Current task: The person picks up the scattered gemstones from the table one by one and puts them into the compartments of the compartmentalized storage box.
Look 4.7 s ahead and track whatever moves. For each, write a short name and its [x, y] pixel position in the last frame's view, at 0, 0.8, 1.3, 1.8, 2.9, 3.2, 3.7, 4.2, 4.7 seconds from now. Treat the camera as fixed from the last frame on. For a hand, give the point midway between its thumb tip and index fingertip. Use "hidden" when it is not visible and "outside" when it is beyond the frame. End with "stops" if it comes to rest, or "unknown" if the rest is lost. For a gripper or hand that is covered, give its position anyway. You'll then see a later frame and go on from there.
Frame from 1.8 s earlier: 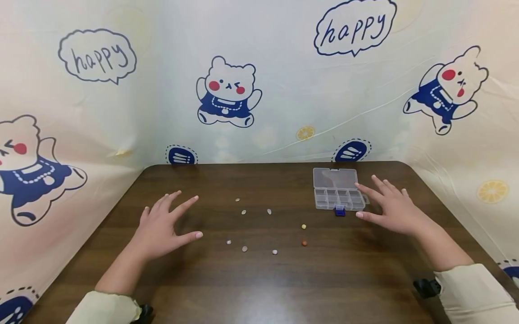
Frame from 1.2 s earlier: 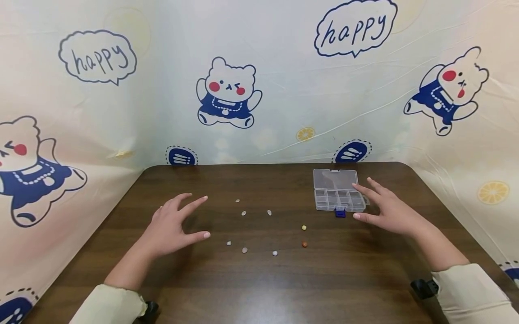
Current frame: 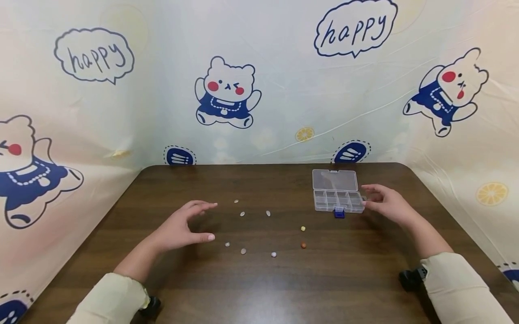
small pale gray gemstone: [227, 244] [227, 244] [227, 244] [227, 244] [228, 243] [228, 243] [233, 239] [241, 230] [250, 223]
left hand: [208, 220] [212, 233] [217, 238] [220, 241] [220, 246] [221, 245] [225, 242] [234, 232] [243, 226]

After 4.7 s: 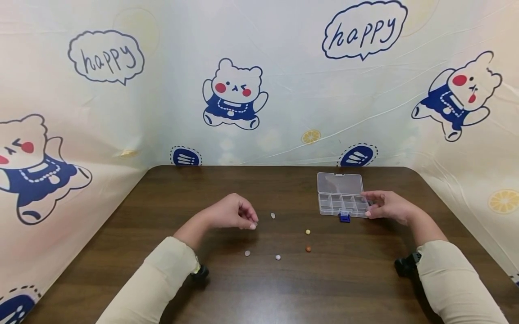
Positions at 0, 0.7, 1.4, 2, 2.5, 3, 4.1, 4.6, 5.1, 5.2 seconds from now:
small pale gray gemstone: [255, 224] [269, 212] [287, 206] [296, 204] [302, 201] [308, 199] [320, 195] [323, 193] stops
left hand: [248, 227] [261, 215] [280, 208] [288, 207] [295, 203] [300, 201] [312, 198] stops

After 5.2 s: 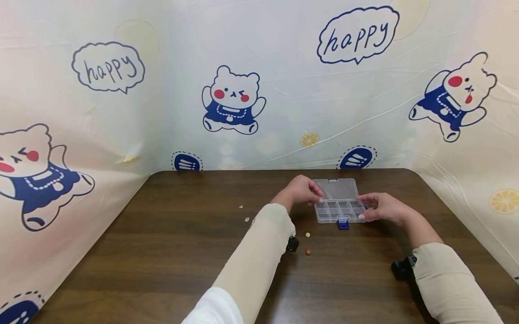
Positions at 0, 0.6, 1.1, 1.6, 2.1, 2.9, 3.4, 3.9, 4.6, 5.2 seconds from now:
left hand: [315, 201] [313, 202] [306, 203] [301, 207] [302, 211] [294, 221] [286, 225] [276, 233] [267, 249] [268, 262]

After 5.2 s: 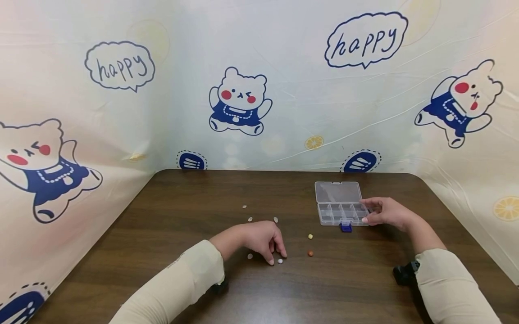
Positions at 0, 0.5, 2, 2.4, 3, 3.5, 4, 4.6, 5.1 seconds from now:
round lavender gemstone: [280, 261] [280, 262] [289, 246] [297, 241] [308, 231] [315, 226] [320, 219] [326, 212] [327, 206]
left hand: [271, 262] [272, 264] [281, 250] [289, 245] [300, 235] [307, 230] [312, 221] [318, 214] [319, 209]

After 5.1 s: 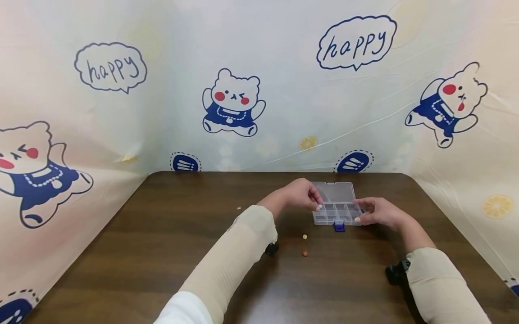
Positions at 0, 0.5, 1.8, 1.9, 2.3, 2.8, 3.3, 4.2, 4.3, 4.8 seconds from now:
round lavender gemstone: [320, 206] [318, 205] [317, 218] stops
left hand: [313, 209] [311, 207] [314, 214] [314, 213] [308, 212] [302, 209] [288, 211] [257, 212] [254, 212] [242, 223]

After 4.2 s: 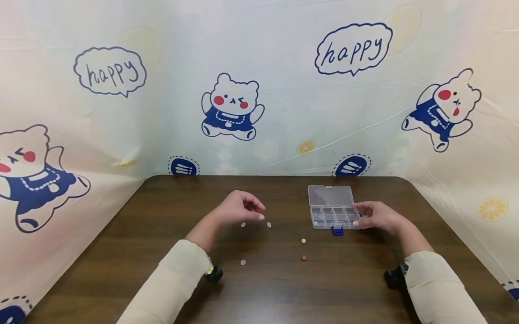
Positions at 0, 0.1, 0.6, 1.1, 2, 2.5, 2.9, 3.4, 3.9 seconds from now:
left hand: [256, 215] [253, 216] [240, 226] [235, 244] [233, 261] [236, 265] [236, 266] [237, 264] [241, 257]

